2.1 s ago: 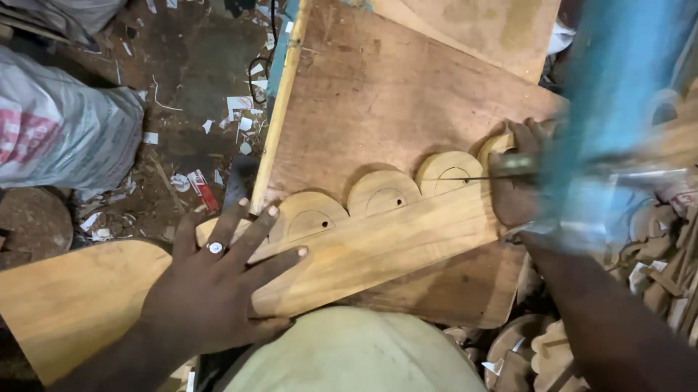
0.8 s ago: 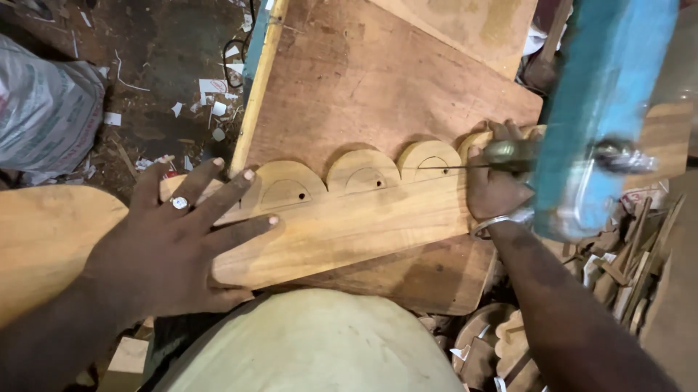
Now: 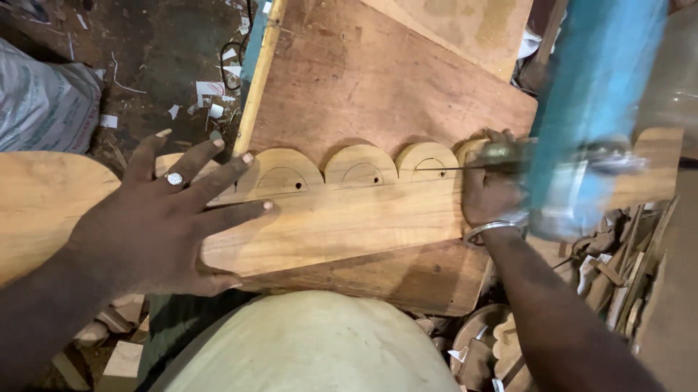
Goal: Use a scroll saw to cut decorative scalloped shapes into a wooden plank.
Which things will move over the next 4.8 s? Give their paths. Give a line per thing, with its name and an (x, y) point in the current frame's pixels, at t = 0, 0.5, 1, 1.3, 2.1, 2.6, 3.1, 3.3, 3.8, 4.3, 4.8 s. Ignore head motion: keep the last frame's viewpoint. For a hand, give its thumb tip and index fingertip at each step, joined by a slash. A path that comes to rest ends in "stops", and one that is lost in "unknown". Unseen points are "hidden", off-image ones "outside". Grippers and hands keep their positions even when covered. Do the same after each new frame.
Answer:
long scalloped wooden plank: (368, 212) (367, 213) (367, 211) (366, 212) (364, 212) (367, 214) (369, 211) (370, 206) (368, 194) (362, 196) (362, 195)
left hand: (238, 283)/(271, 201) (237, 283)/(268, 198) (233, 282)/(268, 192) (229, 285)/(266, 192) (229, 280)/(270, 190) (232, 281)/(270, 188) (238, 274)/(268, 187) (238, 270)/(274, 182) (223, 245)/(272, 165) (212, 241)/(268, 162) (237, 224)/(281, 152)
right hand: (471, 156)/(489, 132) (474, 161)/(493, 136) (468, 166)/(482, 140) (463, 169)/(472, 141) (500, 193)/(490, 158) (503, 185)/(500, 162) (499, 183)/(489, 170) (525, 178)/(501, 156) (558, 172)/(561, 146) (512, 180)/(542, 159) (466, 185)/(495, 167)

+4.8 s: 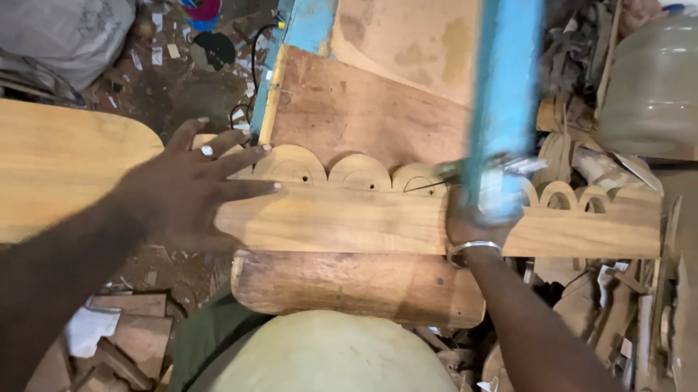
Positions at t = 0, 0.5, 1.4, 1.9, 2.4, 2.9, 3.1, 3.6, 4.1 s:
long scalloped wooden plank: (359, 216) (359, 212) (356, 200) (356, 185) (352, 183) (346, 178) (345, 175) (352, 172) (351, 173)
left hand: (248, 247)/(282, 181) (368, 196)/(360, 150) (367, 180)/(369, 141) (368, 161)/(375, 124) (368, 158)/(379, 123) (365, 155)/(384, 125) (370, 153)/(391, 127) (380, 144)/(388, 100) (381, 140)/(383, 99)
right hand: (456, 200)/(481, 180) (450, 198)/(482, 176) (505, 196)/(513, 180) (504, 196)/(511, 187) (500, 215)/(509, 204) (483, 247)/(500, 238) (471, 263)/(492, 255) (456, 283)/(482, 273) (455, 287)/(482, 277)

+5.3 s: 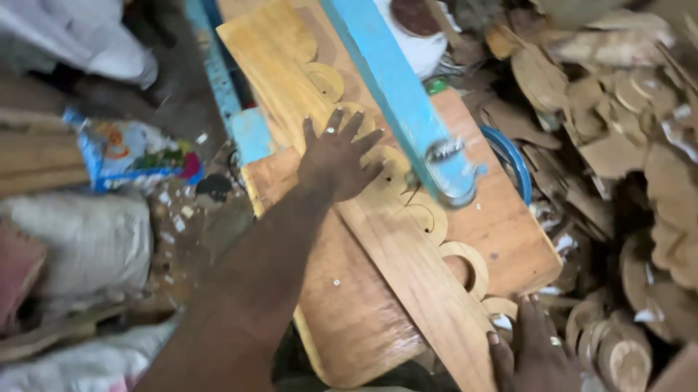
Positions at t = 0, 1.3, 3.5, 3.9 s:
long scalloped wooden plank: (361, 197) (366, 180) stops
right hand: (494, 334)/(528, 297) outside unknown

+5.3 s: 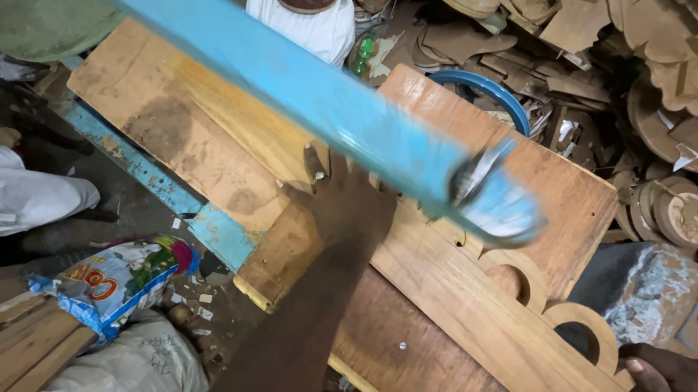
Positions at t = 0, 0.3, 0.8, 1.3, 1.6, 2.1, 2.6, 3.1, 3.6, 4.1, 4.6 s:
long scalloped wooden plank: (380, 206) (377, 203) (374, 200) (371, 197) (372, 194) (370, 187) (370, 193) (365, 195) (370, 191) stops
left hand: (387, 178)/(357, 147) (386, 175)/(358, 144) (386, 171)/(359, 136) (381, 164)/(357, 135) (381, 164)/(356, 131) (380, 161)/(356, 130) (373, 160)/(349, 127) (370, 163)/(349, 125) (373, 160)/(351, 122) (378, 158)/(355, 123) (379, 157)/(354, 128)
right hand: (627, 349)/(615, 355) (624, 351)/(615, 356) (629, 348)/(617, 356) (630, 344)/(619, 350) (630, 349)/(621, 352) (617, 342)/(615, 358) (622, 353)/(616, 358) (615, 374)/(601, 378) (626, 374)/(610, 369) (644, 364)/(631, 358) (631, 361)/(615, 358)

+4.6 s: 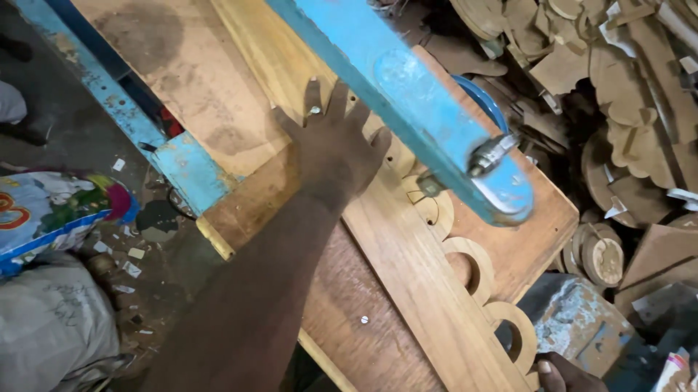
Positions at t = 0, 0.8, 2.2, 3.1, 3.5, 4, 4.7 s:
left hand: (384, 131)/(362, 95) (389, 137)/(372, 92) (390, 130)/(369, 96) (391, 126)/(369, 91) (392, 123)/(367, 87) (387, 123)/(364, 90) (380, 120)/(358, 81)
right hand: (550, 358)/(536, 355) (552, 340)/(543, 338) (566, 329)/(554, 327) (566, 328)/(557, 333) (559, 329)/(553, 339) (558, 333)/(553, 341) (558, 339)/(549, 338)

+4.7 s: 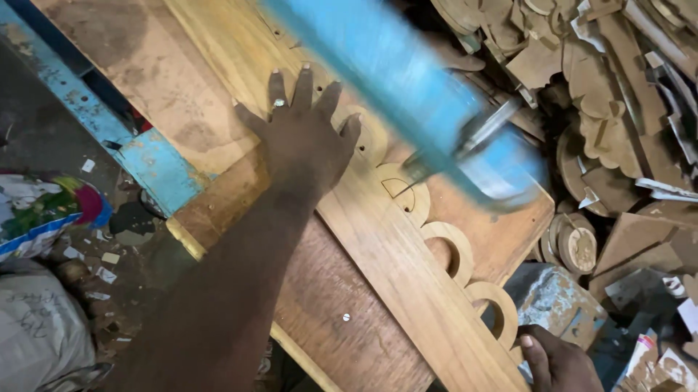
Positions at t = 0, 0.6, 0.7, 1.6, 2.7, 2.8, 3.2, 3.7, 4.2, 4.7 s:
right hand: (525, 335)/(518, 334) (523, 336)/(514, 342) (523, 336)/(514, 343) (519, 337)/(511, 342) (522, 326)/(514, 330) (522, 325)/(514, 327) (522, 320)/(516, 327) (522, 318)/(517, 325) (522, 320)/(518, 323) (519, 315)/(516, 324)

